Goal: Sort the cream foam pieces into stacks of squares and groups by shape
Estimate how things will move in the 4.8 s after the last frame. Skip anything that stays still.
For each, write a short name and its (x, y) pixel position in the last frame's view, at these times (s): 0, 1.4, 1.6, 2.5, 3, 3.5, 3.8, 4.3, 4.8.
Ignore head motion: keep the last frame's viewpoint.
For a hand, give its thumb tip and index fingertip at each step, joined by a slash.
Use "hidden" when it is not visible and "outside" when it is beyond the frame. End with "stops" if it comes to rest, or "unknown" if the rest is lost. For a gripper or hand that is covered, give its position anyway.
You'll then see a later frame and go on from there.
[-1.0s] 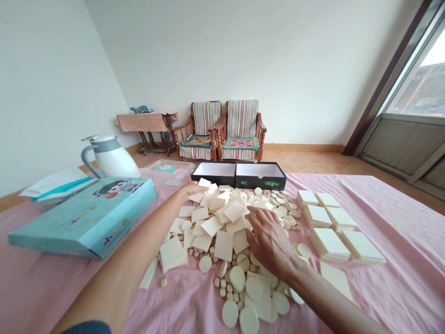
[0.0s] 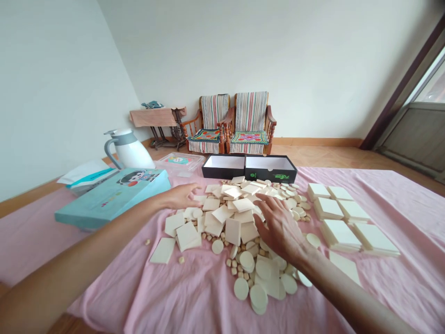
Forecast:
handful of cream foam squares: (186, 234) (191, 210) (204, 198) hidden hidden hidden hidden hidden hidden
left hand: (203, 207)/(204, 190) (187, 218)/(186, 204) (198, 206)/(197, 194) (165, 256)/(185, 228) (174, 242)/(185, 228) (240, 209)/(244, 194) (297, 308)/(302, 255) (256, 233)/(263, 218) (238, 221)/(239, 206)
right hand: (258, 214)/(252, 207) (201, 219)/(193, 200) (215, 205)/(205, 190) (212, 252)/(203, 237) (249, 208)/(245, 196) (278, 203)/(272, 189) (299, 218)/(295, 210) (274, 221)/(273, 204) (279, 216)/(269, 211)

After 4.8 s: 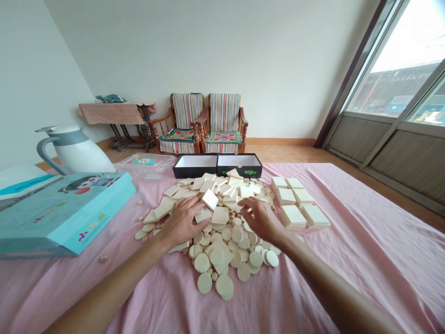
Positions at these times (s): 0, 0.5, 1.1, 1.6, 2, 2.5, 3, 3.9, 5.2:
cream foam square: hidden (248, 193) (295, 211) (294, 212) (299, 213) stops
left hand: (209, 219)/(210, 205) (195, 206)/(196, 204) (192, 205)/(194, 204) (192, 205)/(193, 204) (190, 205)/(192, 204) (192, 206)/(193, 205) (215, 240)/(220, 228) outside (241, 274)/(250, 268)
right hand: (245, 209)/(237, 206) (249, 200)/(246, 184) (301, 220)/(283, 202) (296, 223)/(281, 202) (300, 238)/(292, 231) (304, 253)/(287, 239) (320, 252)/(316, 231) (339, 237)/(348, 225) (221, 195)/(227, 185)

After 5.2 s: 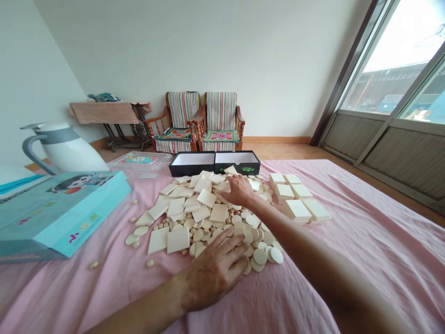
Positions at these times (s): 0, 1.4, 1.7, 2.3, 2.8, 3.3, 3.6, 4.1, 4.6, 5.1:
cream foam square: (222, 186) (308, 237) (307, 239) (312, 239) (309, 237) (307, 236) (305, 238) (305, 238) (305, 238) hidden
cream foam square: hidden hidden hidden hidden hidden (226, 189) (226, 189) (226, 189) (280, 214) (310, 235)
left hand: (242, 270)/(250, 264) (241, 262)/(251, 242) (241, 262)/(251, 243) (240, 262)/(251, 243) (240, 261)/(252, 243) (240, 261)/(251, 245) (244, 264)/(250, 242) (228, 248)/(235, 238) (229, 247)/(236, 238) (231, 248)/(237, 241)
right hand: (219, 192)/(225, 182) (305, 246)/(306, 227) (306, 248)/(299, 225) (309, 248)/(301, 225) (301, 245)/(317, 221) (305, 243)/(316, 216) (291, 234)/(297, 218) (226, 193)/(230, 184) (285, 227)/(292, 215) (311, 244)/(325, 243)

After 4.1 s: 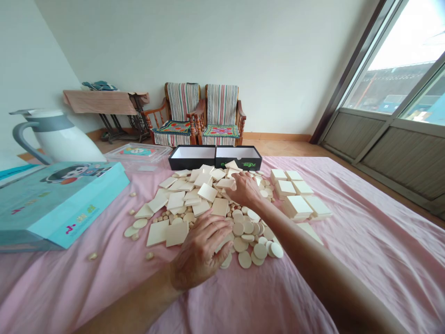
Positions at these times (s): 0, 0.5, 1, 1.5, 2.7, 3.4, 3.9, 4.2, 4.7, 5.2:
cream foam square: (227, 184) (284, 209) (311, 231) (308, 233) (308, 233) hidden hidden hidden (311, 233) (311, 233)
cream foam square: hidden hidden hidden hidden hidden hidden (232, 195) (232, 195) (230, 193) (264, 195)
left hand: (229, 242)/(236, 232) (230, 241)/(237, 233) (232, 242)/(238, 235) (231, 242)/(238, 236) (228, 239)/(236, 233) (207, 217)/(215, 215) stops
right hand: (227, 188)/(231, 179) (287, 222)/(294, 211) (311, 240)/(325, 239) (303, 238)/(320, 223) (300, 231)/(319, 212) (226, 193)/(229, 184) (238, 183)/(236, 186) (249, 196)/(236, 192) (226, 198)/(235, 189) (261, 206)/(257, 185)

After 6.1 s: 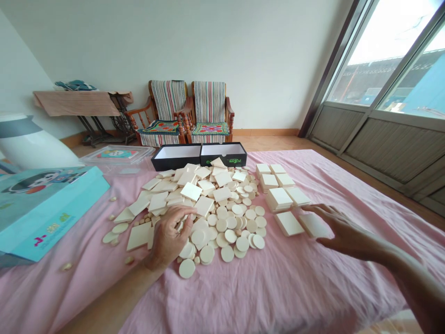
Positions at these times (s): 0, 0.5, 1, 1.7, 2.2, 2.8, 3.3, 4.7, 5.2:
cream foam square: (314, 225) (312, 224) (308, 220) (306, 220) (304, 216) (305, 219) (311, 218) hidden hidden
cream foam square: (204, 206) (204, 206) (204, 206) (204, 206) (204, 206) (204, 206) (204, 206) (312, 220) (306, 218)
right hand: (317, 234)/(302, 210) (307, 225)/(321, 207) (304, 221)/(315, 203) (300, 204)/(315, 184) (291, 202)/(313, 184) (293, 201)/(316, 184) (259, 202)/(258, 191) (325, 230)/(302, 209) (291, 210)/(283, 199)

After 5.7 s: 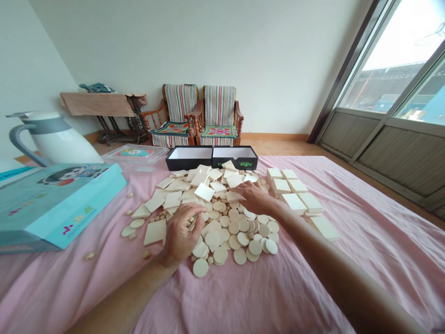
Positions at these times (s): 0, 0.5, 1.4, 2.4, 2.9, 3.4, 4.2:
cream foam square: (234, 196) (299, 218) (304, 228) stops
cream foam square: (204, 192) (204, 192) (204, 192) (230, 193) (328, 224) (326, 224) hidden
right hand: (242, 199)/(229, 192) (292, 222)/(300, 204) (297, 220)/(308, 206) (233, 205)/(235, 191) (324, 230)/(335, 223) (322, 228)/(334, 220) (251, 185)/(251, 179)

